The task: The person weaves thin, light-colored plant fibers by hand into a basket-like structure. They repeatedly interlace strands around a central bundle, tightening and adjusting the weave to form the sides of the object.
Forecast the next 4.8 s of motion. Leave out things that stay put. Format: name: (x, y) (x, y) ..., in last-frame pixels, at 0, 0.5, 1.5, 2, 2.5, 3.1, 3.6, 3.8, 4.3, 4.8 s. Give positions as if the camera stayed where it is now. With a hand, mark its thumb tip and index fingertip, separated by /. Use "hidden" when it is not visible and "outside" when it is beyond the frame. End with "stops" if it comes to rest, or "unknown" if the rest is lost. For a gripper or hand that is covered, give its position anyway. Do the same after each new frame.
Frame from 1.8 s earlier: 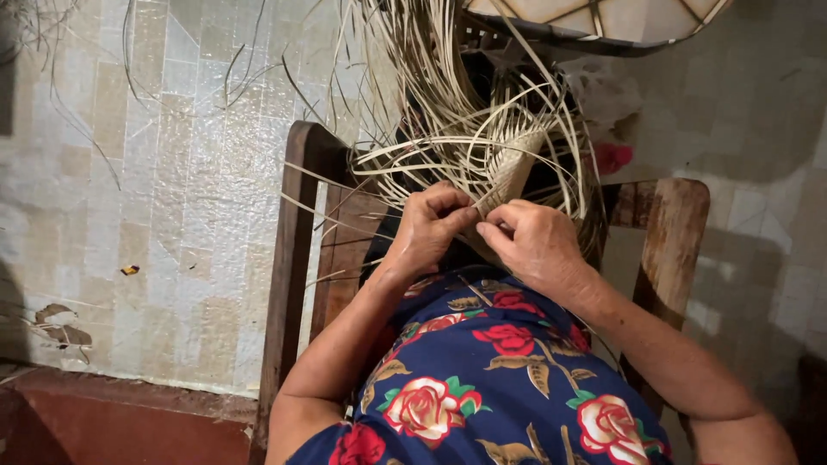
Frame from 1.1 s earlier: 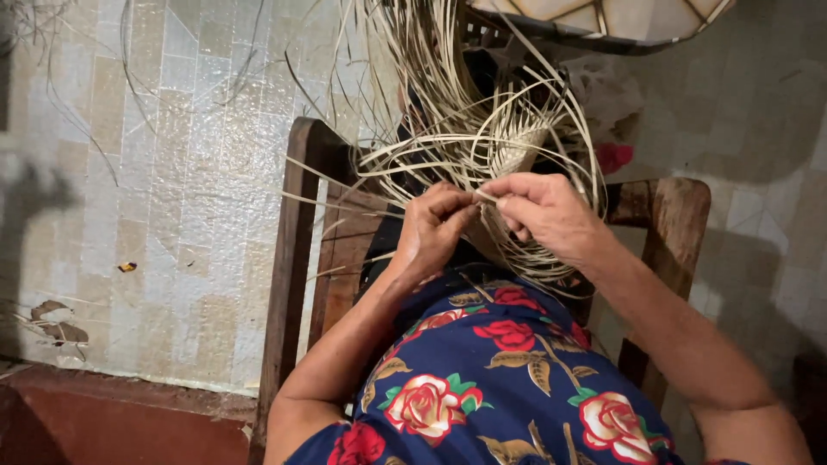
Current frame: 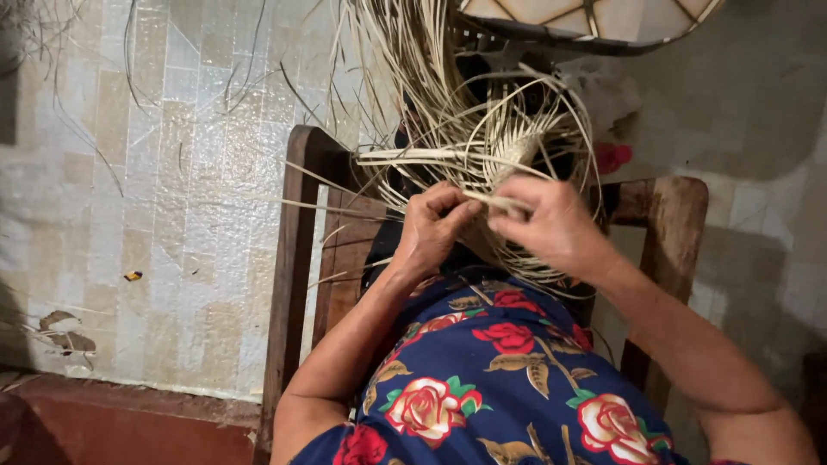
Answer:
left hand: (479, 205)/(475, 211) (489, 210)/(484, 209) (478, 206)/(478, 212) (481, 202)/(473, 185) (491, 203)/(489, 207) (493, 203)/(495, 200) (499, 210)/(496, 206) (493, 205)/(487, 209) (486, 201)/(491, 209) (492, 201)/(495, 199)
right hand: (495, 224)/(494, 212) (496, 219)/(502, 214) (490, 208)/(488, 195) (487, 202)/(485, 183) (504, 230)/(515, 219) (504, 221)/(505, 218) (516, 213)/(508, 207) (517, 197)/(505, 182) (491, 231)/(496, 225) (509, 216)/(512, 208)

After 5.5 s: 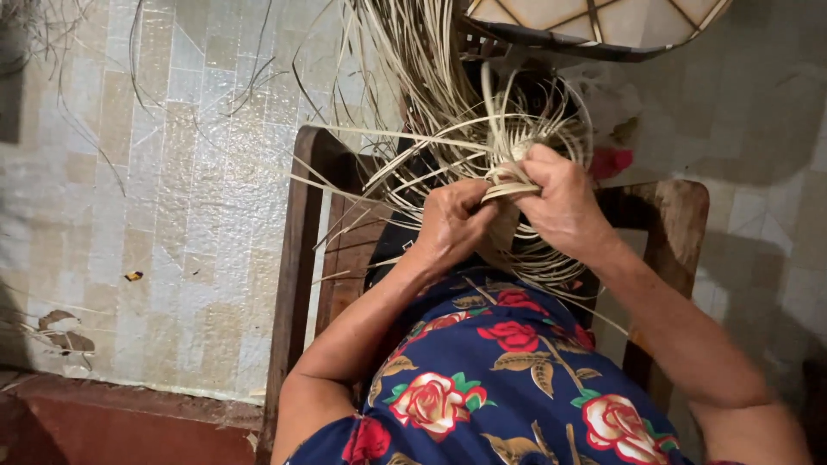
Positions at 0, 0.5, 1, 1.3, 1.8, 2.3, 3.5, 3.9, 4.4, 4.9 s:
partly woven straw basket with loose fibers: (509, 165) (517, 173) (522, 174) (516, 188) (512, 188) (517, 179) (522, 175) (514, 185) (517, 173) (509, 178)
left hand: (497, 206)/(493, 212) (502, 199)/(506, 195) (507, 205)/(509, 196) (467, 150)/(471, 142) (384, 145)/(384, 164) (485, 201)/(483, 206) (500, 181)/(494, 189) (549, 324)/(575, 318) (486, 203)/(476, 197) (479, 210)/(475, 207)
right hand: (497, 187)/(501, 180) (586, 229)/(594, 201) (526, 244)/(533, 225) (530, 250)/(526, 253) (525, 245)/(528, 251) (520, 243)/(522, 248) (402, 345)/(386, 339) (542, 175)/(528, 165) (508, 215)/(525, 207) (523, 186)/(518, 160)

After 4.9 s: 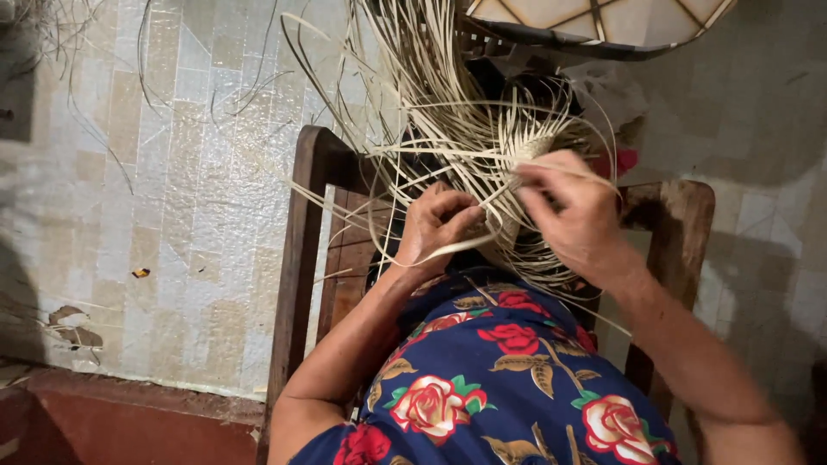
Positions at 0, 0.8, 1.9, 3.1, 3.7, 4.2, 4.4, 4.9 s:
partly woven straw basket with loose fibers: (510, 178) (501, 181) (519, 170) (519, 165) (523, 159) stops
left hand: (481, 210)/(476, 207) (478, 191)/(468, 190) (492, 205)/(491, 207) (494, 198)/(492, 201) (502, 205)/(489, 210) (496, 195)/(496, 206) (505, 199)/(500, 206) (508, 206)/(497, 207)
right hand: (524, 186)/(520, 160) (468, 180)/(467, 186) (501, 218)/(503, 223) (503, 239)/(509, 231) (515, 199)/(499, 194) (501, 240)/(506, 230) (512, 230)/(522, 229) (519, 205)/(515, 203)

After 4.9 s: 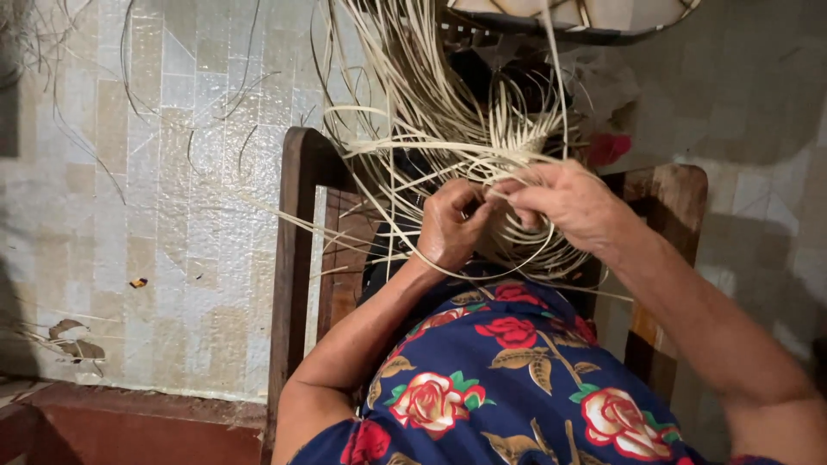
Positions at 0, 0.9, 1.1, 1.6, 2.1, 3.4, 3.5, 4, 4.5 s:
partly woven straw basket with loose fibers: (514, 152) (516, 152) (512, 158) (519, 156) (509, 157) (512, 180) (511, 180) (510, 179) (518, 166)
left hand: (498, 199)/(488, 201) (499, 195)/(496, 195) (484, 194)/(486, 206) (501, 192)/(490, 200) (500, 195)/(492, 198) (478, 159)/(479, 150) (434, 120)/(442, 115) (377, 80)/(295, 68) (513, 186)/(502, 187)
right hand: (509, 199)/(505, 197) (502, 199)/(506, 174) (498, 221)/(503, 212) (520, 213)/(526, 211) (513, 181)/(510, 177) (537, 241)/(529, 247) (540, 246)/(530, 252) (538, 240)/(531, 247) (520, 240)/(525, 230)

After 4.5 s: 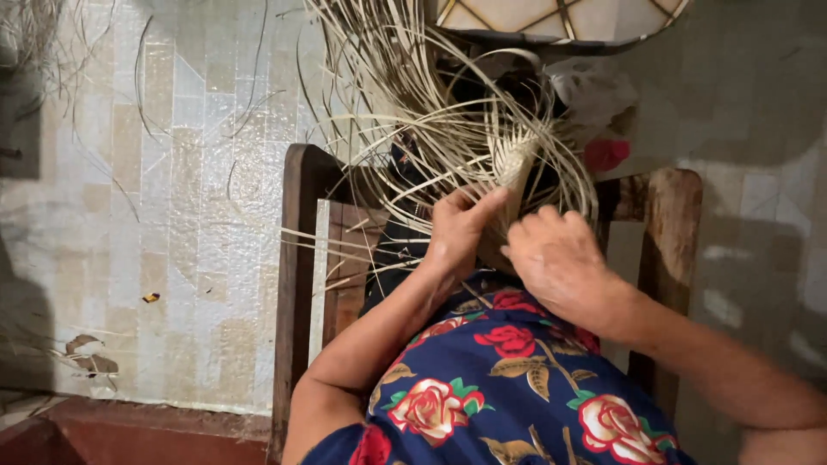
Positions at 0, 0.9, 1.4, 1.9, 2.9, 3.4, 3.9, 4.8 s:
partly woven straw basket with loose fibers: (510, 176) (503, 158) (503, 174) (504, 164) (497, 181) (494, 179) (491, 179) (493, 168)
left hand: (506, 196)/(496, 197) (495, 183)/(487, 194) (435, 209)/(452, 216) (336, 248)/(282, 270) (466, 223)/(462, 227) (468, 223)/(470, 220) (471, 225)/(466, 221) (464, 217)/(463, 221)
right hand: (515, 248)/(519, 238) (479, 215)/(474, 210) (464, 260)/(455, 261) (496, 220)/(484, 215) (481, 241)/(484, 236) (481, 240)/(492, 233) (478, 238)/(480, 232) (463, 229)/(466, 219)

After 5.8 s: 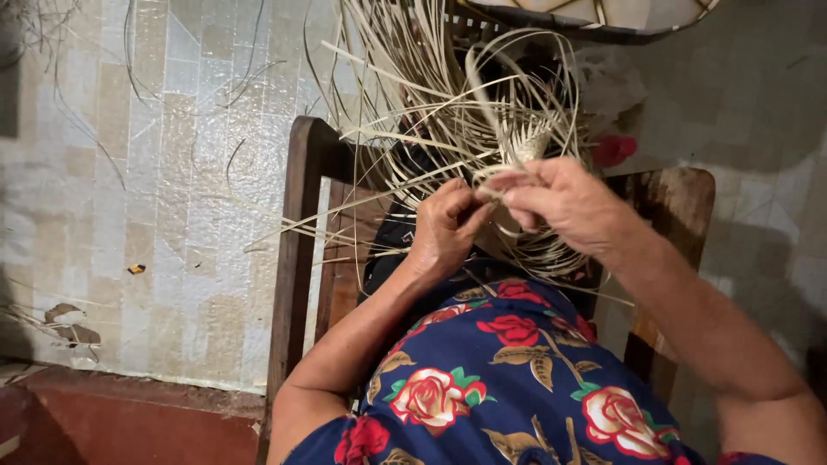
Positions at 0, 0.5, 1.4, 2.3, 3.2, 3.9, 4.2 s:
left hand: (494, 206)/(482, 210) (485, 196)/(478, 215) (499, 202)/(495, 202) (499, 204)/(495, 211) (505, 197)/(503, 199) (504, 205)/(494, 208) (497, 198)/(502, 200)
right hand: (508, 200)/(490, 198) (494, 219)/(512, 220) (513, 212)/(521, 199) (511, 196)/(502, 196) (516, 214)/(534, 214) (507, 189)/(509, 183) (511, 224)/(531, 211)

